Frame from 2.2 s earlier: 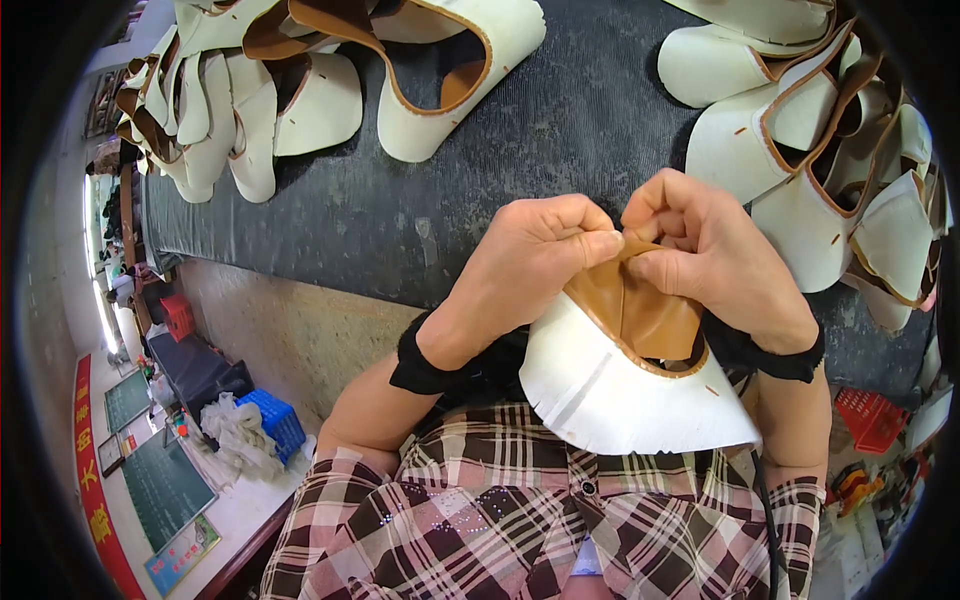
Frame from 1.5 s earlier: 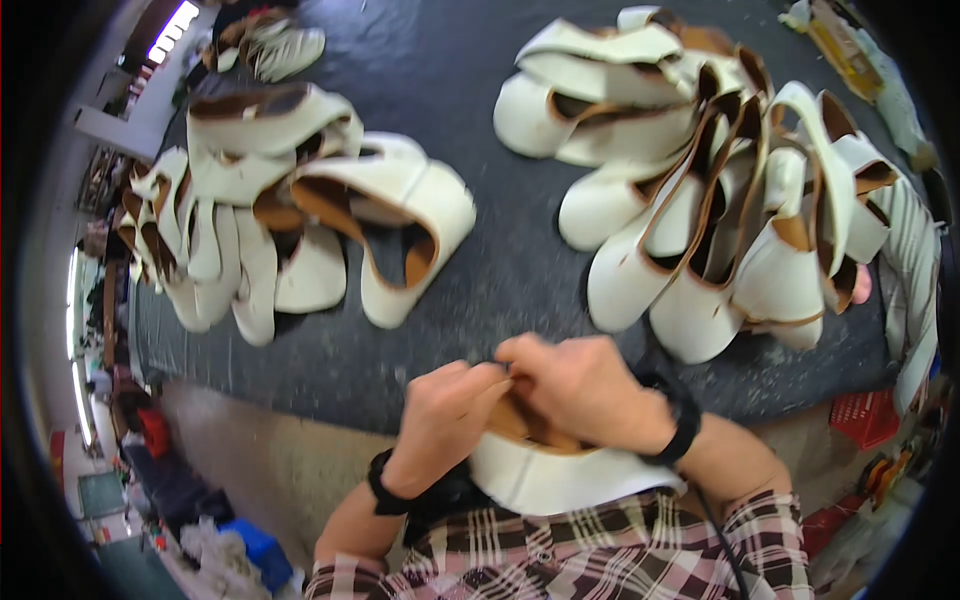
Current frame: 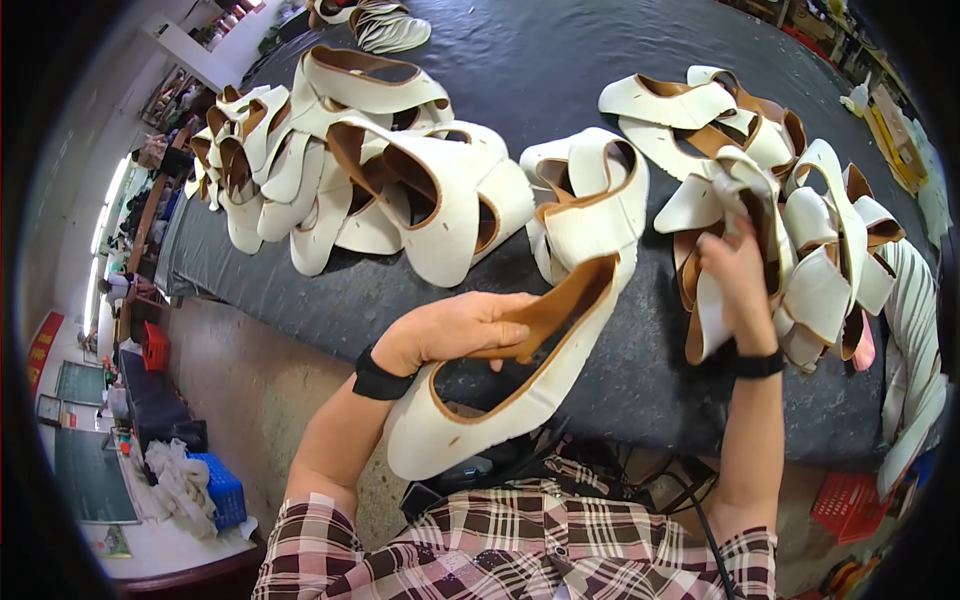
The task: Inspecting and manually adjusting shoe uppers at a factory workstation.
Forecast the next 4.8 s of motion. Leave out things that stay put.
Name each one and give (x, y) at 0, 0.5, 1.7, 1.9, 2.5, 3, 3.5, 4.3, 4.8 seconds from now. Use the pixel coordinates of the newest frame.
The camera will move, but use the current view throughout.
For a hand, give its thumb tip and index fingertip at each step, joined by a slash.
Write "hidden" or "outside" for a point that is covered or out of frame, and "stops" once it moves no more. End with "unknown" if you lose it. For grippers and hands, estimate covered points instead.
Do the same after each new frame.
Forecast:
white shoe upper with tan lining: (510, 375) (503, 370) (435, 351) (498, 330) (531, 354) (514, 366) (520, 371) (529, 383) (528, 386)
white shoe upper with tan lining: (727, 270) (743, 257) stops
left hand: (535, 334)/(554, 312) (478, 354)/(514, 337) (417, 326)/(420, 289) (466, 297)/(446, 240) (495, 333)/(503, 262) (497, 318)/(506, 312) (510, 320)/(511, 311) (512, 327)/(516, 320) (514, 327)/(516, 321)
right hand: (707, 242)/(726, 223) (585, 273)/(563, 233) (672, 211)/(649, 159) (651, 266)/(632, 202) (564, 296)/(555, 279) (526, 326)/(528, 327) (530, 314)/(533, 317) unknown

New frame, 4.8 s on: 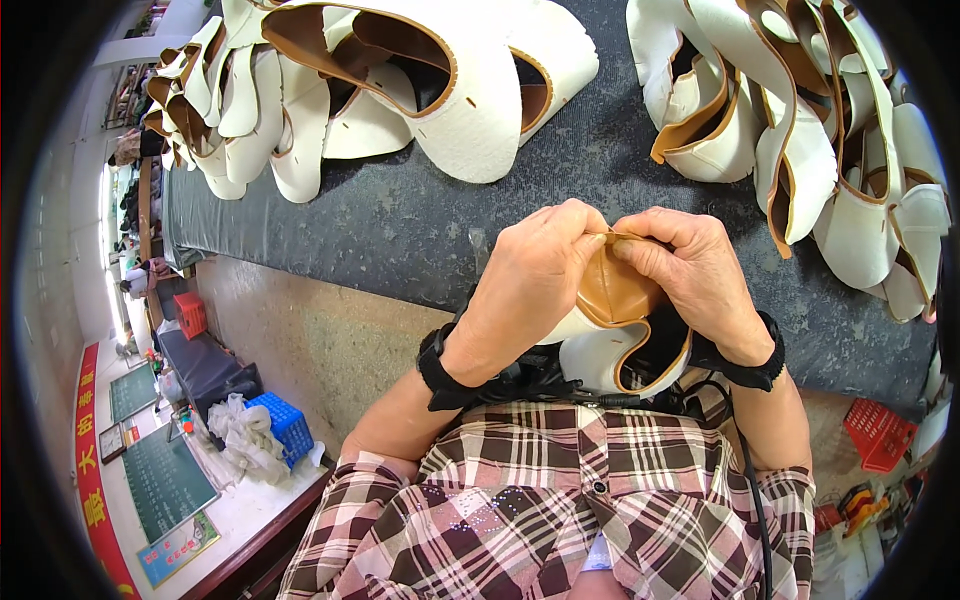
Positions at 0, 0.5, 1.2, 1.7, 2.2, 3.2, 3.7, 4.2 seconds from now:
white shoe upper with tan lining: (618, 318) (619, 318) (625, 333) (612, 341) (495, 180) (344, 32) stops
white shoe upper with toe patch: (657, 57) (657, 57) (657, 57) (657, 57) (657, 57) (668, 59) (689, 136) (178, 237)
white shoe upper with wide tan lining: (708, 142) (708, 142) (708, 142) (708, 142) (708, 142) (708, 142) (771, 100) (674, 111)
white shoe upper with tan lining: (785, 132) (785, 132) (785, 132) (785, 132) (785, 132) (785, 132) (802, 43) (714, 80)
left hand: (594, 237)/(596, 228) (604, 239)/(609, 219) (619, 270)/(624, 251) (593, 272)/(596, 271) (277, 109)/(274, 100) (662, 128)/(660, 63) (569, 216)/(593, 184) (191, 337)/(167, 323)
right hand: (624, 246)/(614, 237) (634, 254)/(631, 241) (647, 272)/(643, 261) (623, 278)/(640, 280) (635, 274)/(686, 202) (699, 182)/(697, 134) (770, 133)/(800, 68) (766, 171)/(761, 141)

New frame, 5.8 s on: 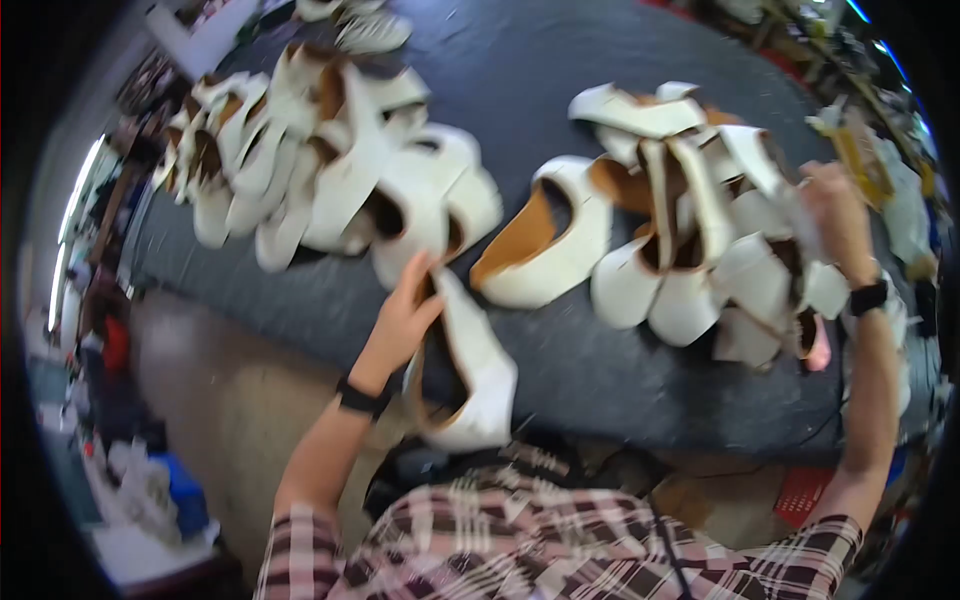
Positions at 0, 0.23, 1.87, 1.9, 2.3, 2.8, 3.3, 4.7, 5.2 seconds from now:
white shoe upper with toe patch: (462, 360) (454, 363) (469, 407) (471, 408) (466, 405) (457, 408) (455, 405) (468, 406) (478, 407)
left hand: (435, 301)/(424, 257) (448, 284)/(444, 250) (489, 335)/(489, 334) (488, 337)/(490, 335) (488, 339)/(496, 336) (481, 350)/(487, 343) (479, 350)/(485, 340) (489, 351)/(489, 348) (499, 350)/(496, 360)
right hand: (809, 189)/(807, 174) (854, 189)/(850, 172) (512, 335)/(506, 332) (513, 339)/(510, 333) (506, 351)/(505, 343) (499, 350)/(504, 341) (497, 348)/(500, 339) (506, 345)/(514, 338) (513, 356)/(509, 336)

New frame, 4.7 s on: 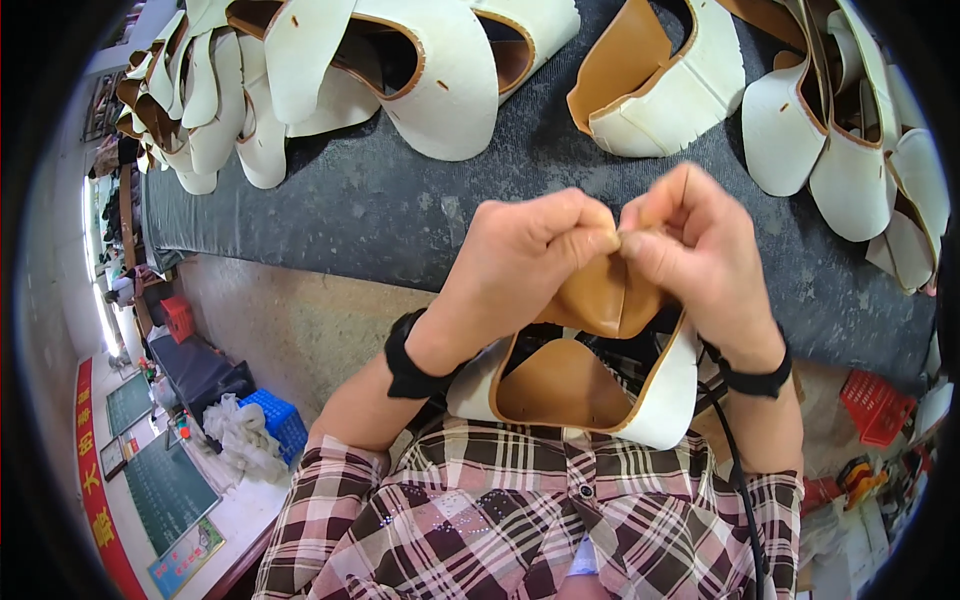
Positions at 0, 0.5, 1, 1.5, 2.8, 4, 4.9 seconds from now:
white shoe upper with toe patch: (588, 348) (604, 347) (590, 343) (491, 223) (325, 79) stops
white shoe upper with wide tan lining: (660, 82) (660, 82) (660, 82) (660, 82) (623, 294) (600, 314) (611, 318)
left hand: (603, 237)/(600, 229) (621, 237)/(616, 251) (601, 247)/(599, 241) (353, 99)/(344, 93) (587, 221)/(583, 193) (586, 275)/(596, 269) (579, 279)/(590, 256)
right hand: (634, 228)/(644, 215) (648, 247)/(635, 210) (629, 254)/(617, 209) (614, 155)/(633, 91) (664, 232)/(688, 182) (623, 295)/(621, 279) (625, 275)/(622, 265)

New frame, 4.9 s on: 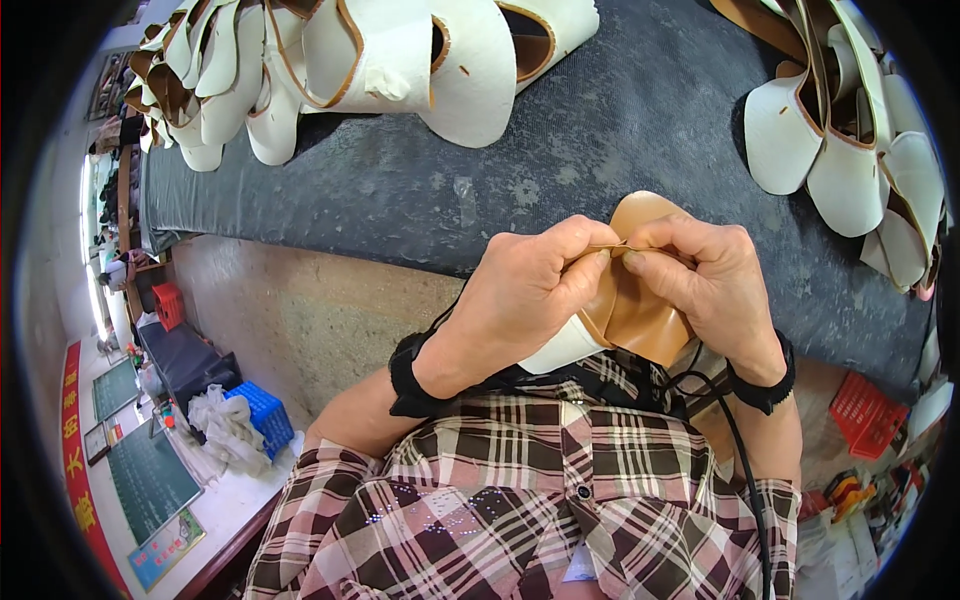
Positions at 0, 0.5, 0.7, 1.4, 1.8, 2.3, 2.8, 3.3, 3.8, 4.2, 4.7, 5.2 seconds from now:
white shoe upper with wide tan lining: (622, 300) (625, 305) (626, 305) (626, 298) (625, 305) (604, 303) outside outside stops
white shoe upper with tan lining: (783, 123) (783, 123) (783, 123) (783, 123) (783, 123) (783, 123) (783, 123) (788, 93) (691, 226) (682, 283) (642, 285) (623, 308)
white shoe upper with tan lining: (847, 142) (847, 142) (847, 142) (847, 142) (847, 142) (847, 142) (847, 142) (847, 142) (847, 142) (867, 141) (823, 134) (823, 134)
left hand: (592, 261)/(603, 241) (602, 259)/(613, 244) (604, 254)/(615, 238) (622, 235)/(624, 239) (618, 236)/(623, 244) (584, 223)/(585, 219) unknown
right hand: (638, 258)/(635, 249) (644, 253)/(660, 231) (643, 248)/(654, 236) (654, 227)/(662, 221) (660, 240)/(659, 205) (617, 228)/(624, 210) (708, 114)/(747, 84) (764, 123)/(776, 108) (733, 218)/(756, 170) (785, 91)/(780, 62) (654, 166)/(647, 158) (630, 165)/(622, 176)

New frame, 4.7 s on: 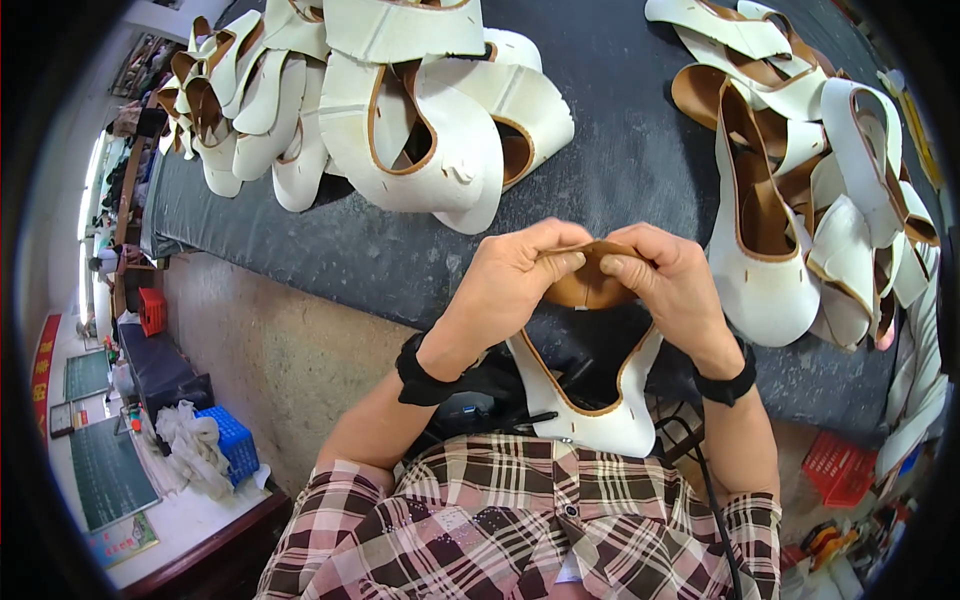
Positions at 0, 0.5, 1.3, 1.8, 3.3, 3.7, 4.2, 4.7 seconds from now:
white shoe upper with tan lining: (590, 352) (577, 374) (592, 367) (604, 368) (600, 379) stops
left hand: (581, 257)/(591, 250) (567, 276)/(574, 262) (575, 261)/(577, 259) (591, 266)/(592, 263) (590, 272)/(593, 266) (592, 282)/(593, 264) (596, 283)/(601, 278) (593, 288)/(590, 287)
right hand: (605, 259)/(601, 252) (587, 257)/(582, 265) (599, 273)/(595, 269) (617, 269)/(610, 271) (609, 288)/(607, 280) (621, 294)/(616, 295) stops

